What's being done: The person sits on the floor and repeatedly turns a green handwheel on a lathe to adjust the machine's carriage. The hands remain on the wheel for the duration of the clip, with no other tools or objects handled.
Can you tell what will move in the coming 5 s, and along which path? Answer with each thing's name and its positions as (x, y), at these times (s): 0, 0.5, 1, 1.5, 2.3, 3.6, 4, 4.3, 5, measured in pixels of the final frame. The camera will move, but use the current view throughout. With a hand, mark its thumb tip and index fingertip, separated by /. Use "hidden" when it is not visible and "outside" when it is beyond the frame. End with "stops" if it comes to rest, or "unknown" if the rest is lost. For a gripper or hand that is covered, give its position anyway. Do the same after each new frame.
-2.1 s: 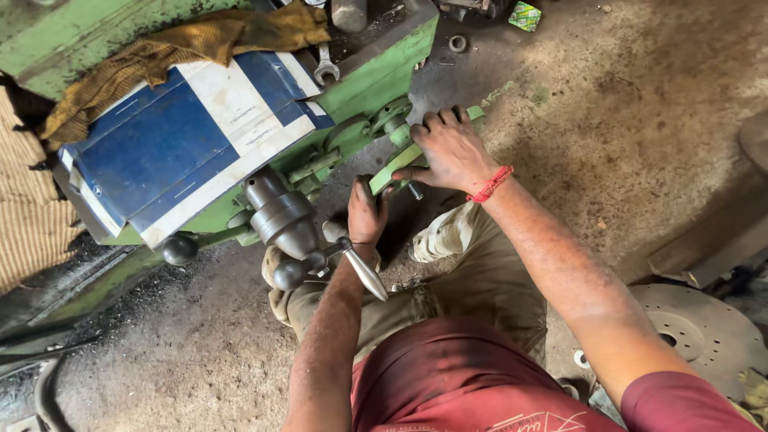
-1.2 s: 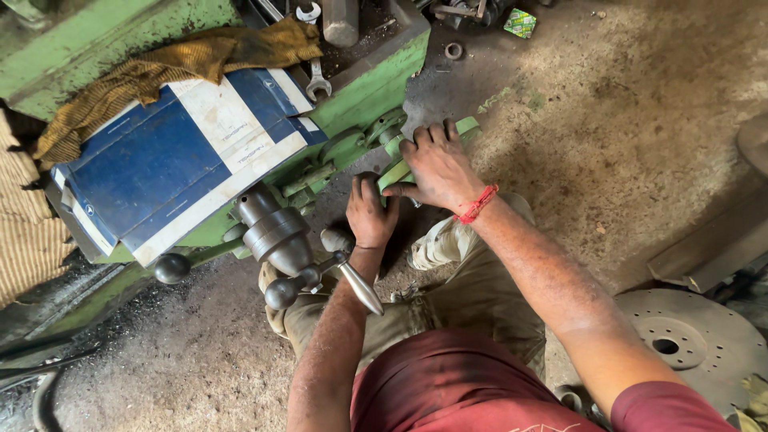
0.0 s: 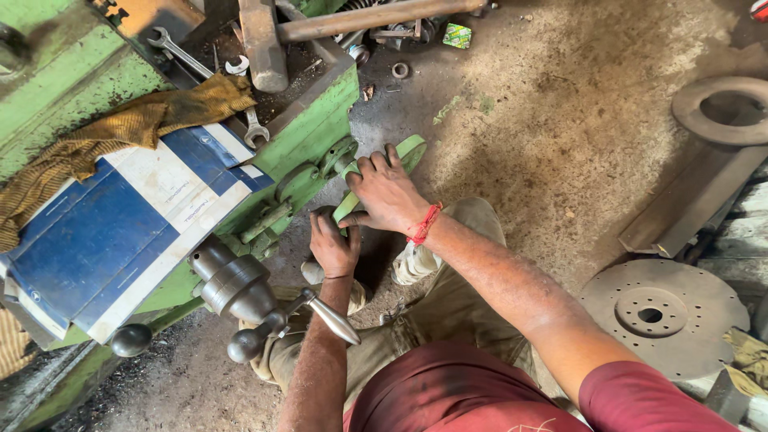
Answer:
right hand: (347, 228)/(360, 180) (348, 224)/(363, 178) (349, 227)/(361, 177) (347, 230)/(360, 184) (347, 233)/(363, 190) (345, 235)/(360, 193) stops

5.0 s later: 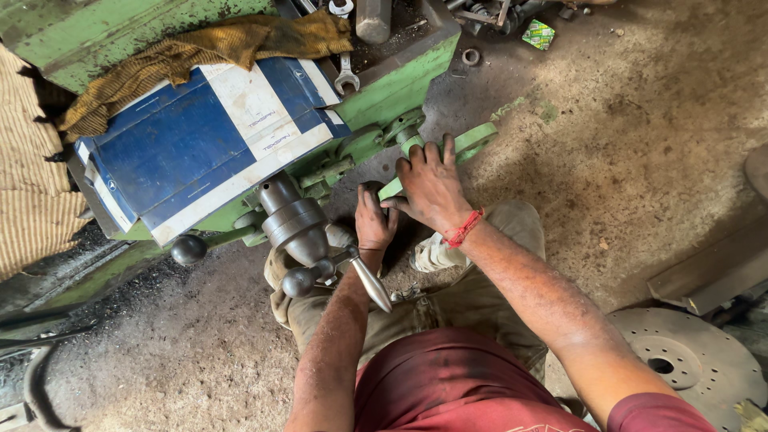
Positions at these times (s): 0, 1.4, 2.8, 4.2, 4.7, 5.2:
left hand: (394, 203)/(377, 185) (392, 203)/(375, 186) (400, 200)/(375, 186) (403, 193)/(392, 170) stops
right hand: (385, 206)/(410, 171) (381, 209)/(403, 168) (411, 189)/(436, 143) (400, 197)/(424, 153) stops

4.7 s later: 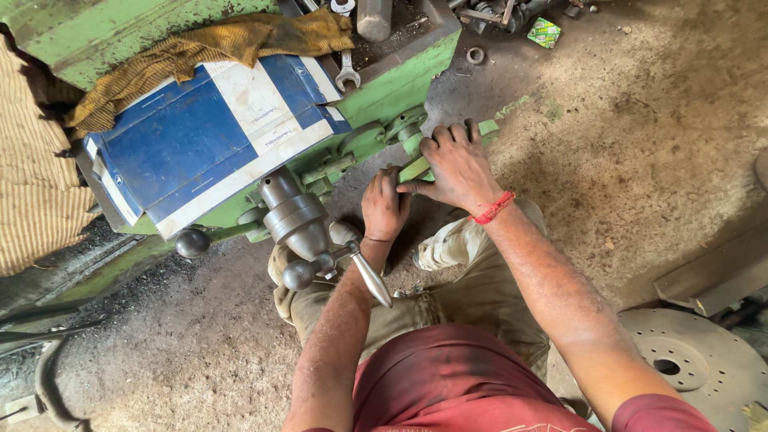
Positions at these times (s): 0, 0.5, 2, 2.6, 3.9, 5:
right hand: (403, 194)/(428, 150) (402, 194)/(427, 151) (397, 196)/(425, 152) (396, 198)/(423, 156) (390, 199)/(420, 159) (388, 202)/(416, 163)

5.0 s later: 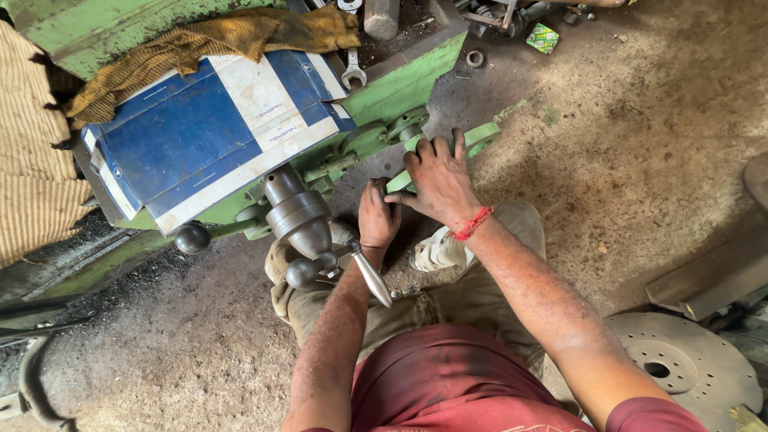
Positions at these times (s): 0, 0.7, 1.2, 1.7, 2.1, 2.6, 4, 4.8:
left hand: (396, 199)/(383, 177) (395, 202)/(380, 180) (392, 199)/(377, 177) (394, 196)/(379, 180) (396, 196)/(379, 182) (418, 189)/(402, 162) (408, 189)/(396, 166) (408, 191)/(396, 171)
right hand: (387, 203)/(416, 164) (387, 203)/(414, 164) (385, 201)/(402, 162) (411, 189)/(425, 141) (411, 189)/(427, 154) (410, 192)/(424, 158) (406, 196)/(416, 161) (403, 196)/(416, 164)

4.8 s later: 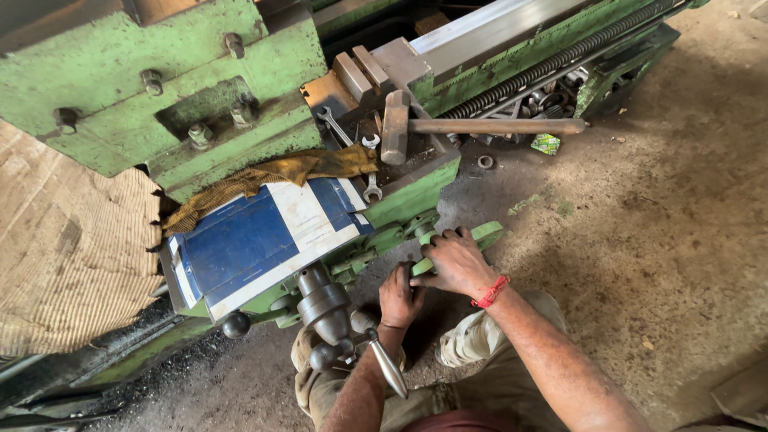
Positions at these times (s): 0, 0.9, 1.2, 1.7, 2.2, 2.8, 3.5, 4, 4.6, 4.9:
left hand: (423, 282)/(412, 263) (419, 286)/(408, 266) (417, 287)/(408, 268) (416, 288)/(408, 267) (416, 288)/(407, 268) (415, 293)/(407, 272) stops
right hand: (418, 287)/(429, 257) (414, 292)/(427, 261) (413, 295)/(426, 261) (412, 293)/(426, 263) (412, 294)/(425, 262) (411, 296)/(421, 263) (411, 300)/(417, 259) stops

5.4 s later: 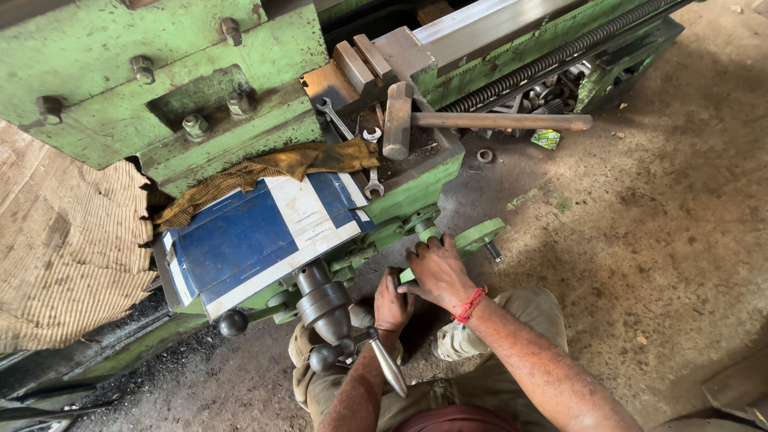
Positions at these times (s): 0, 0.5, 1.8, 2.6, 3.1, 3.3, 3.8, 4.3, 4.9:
left hand: (409, 289)/(399, 267) (407, 290)/(399, 270) (407, 284)/(396, 268) (422, 283)/(402, 263) (427, 274)/(418, 257) (425, 278)/(416, 258) (421, 283)/(411, 260) (415, 282)/(409, 261) (423, 283)/(414, 262)
right hand: (403, 294)/(415, 259) (402, 296)/(414, 262) (406, 292)/(414, 254) (424, 273)/(447, 235) (423, 280)/(441, 237) (422, 282)/(441, 241) stops

